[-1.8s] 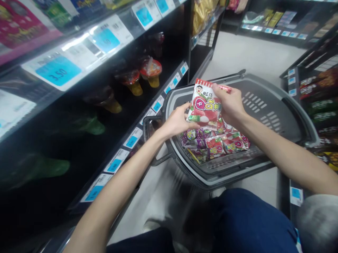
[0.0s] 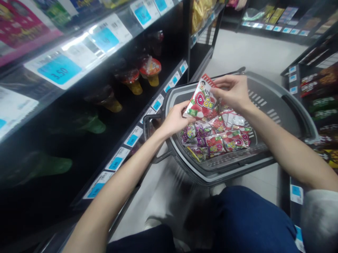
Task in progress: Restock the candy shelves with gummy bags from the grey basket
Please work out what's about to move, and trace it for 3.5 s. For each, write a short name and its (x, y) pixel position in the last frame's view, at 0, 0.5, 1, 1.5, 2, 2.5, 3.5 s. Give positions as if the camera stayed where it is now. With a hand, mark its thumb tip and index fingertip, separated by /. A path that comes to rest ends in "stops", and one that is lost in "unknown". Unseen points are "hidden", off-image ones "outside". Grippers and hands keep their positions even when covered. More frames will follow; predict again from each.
red and white lychee gummy bag: (203, 102) (209, 104) (211, 103) (211, 105) (211, 104) (211, 105) (207, 92)
right hand: (207, 91)/(212, 85) (208, 93)/(212, 88) (210, 91)/(215, 84) (208, 92)/(213, 87) (207, 92)/(215, 78) (207, 93)/(212, 84) (215, 81)/(218, 77)

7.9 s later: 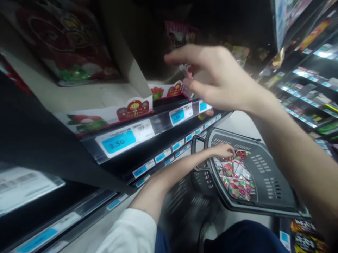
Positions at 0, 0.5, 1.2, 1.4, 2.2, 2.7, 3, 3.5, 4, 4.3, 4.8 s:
red strawberry gummy bag: (242, 154) (242, 154) (241, 154) (241, 154) (240, 155) (237, 157) (236, 158) (239, 138) (226, 137) (224, 138) (228, 146)
left hand: (231, 155)/(235, 157) (229, 155)/(234, 156) (229, 154)/(229, 147) (229, 155)/(228, 148) (226, 155)/(228, 149) (226, 155)/(228, 150) (227, 153)/(229, 150) (229, 136)/(225, 133) (223, 127)/(219, 129) (224, 127)/(217, 127) (230, 137)/(225, 134)
right hand: (188, 76)/(163, 61) (221, 91)/(209, 77) (235, 156)/(232, 154) (245, 154)/(246, 150) (240, 158)/(245, 152) (237, 161)/(241, 155) (235, 162)/(237, 159) (241, 134)/(234, 132) (229, 149)/(227, 144) (223, 153)/(222, 149) (232, 138)/(227, 141)

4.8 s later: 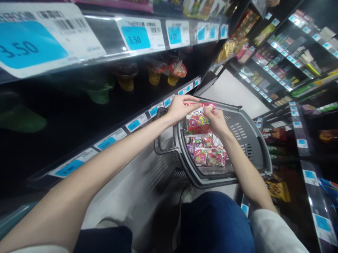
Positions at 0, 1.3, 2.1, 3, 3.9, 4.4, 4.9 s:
red strawberry gummy bag: (199, 118) (215, 108) (216, 108) (217, 107) (222, 118) (222, 123) (222, 123)
left hand: (203, 105)/(199, 102) (202, 120)/(203, 108) (204, 121)/(205, 107) (202, 120)/(205, 101) (209, 128)/(213, 130) (209, 138)/(206, 142) (210, 138)/(207, 142)
right hand: (206, 106)/(201, 112) (227, 99)/(217, 99) (228, 98)/(216, 97) (229, 98)/(221, 94) (225, 106)/(227, 112) unknown

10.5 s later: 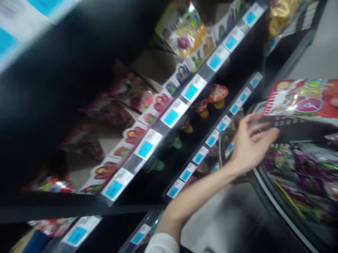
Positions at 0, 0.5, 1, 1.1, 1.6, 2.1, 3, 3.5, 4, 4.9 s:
red strawberry gummy bag: hidden hidden (313, 125) (311, 124) (310, 127) (309, 128) (310, 126) outside (337, 137) (331, 137)

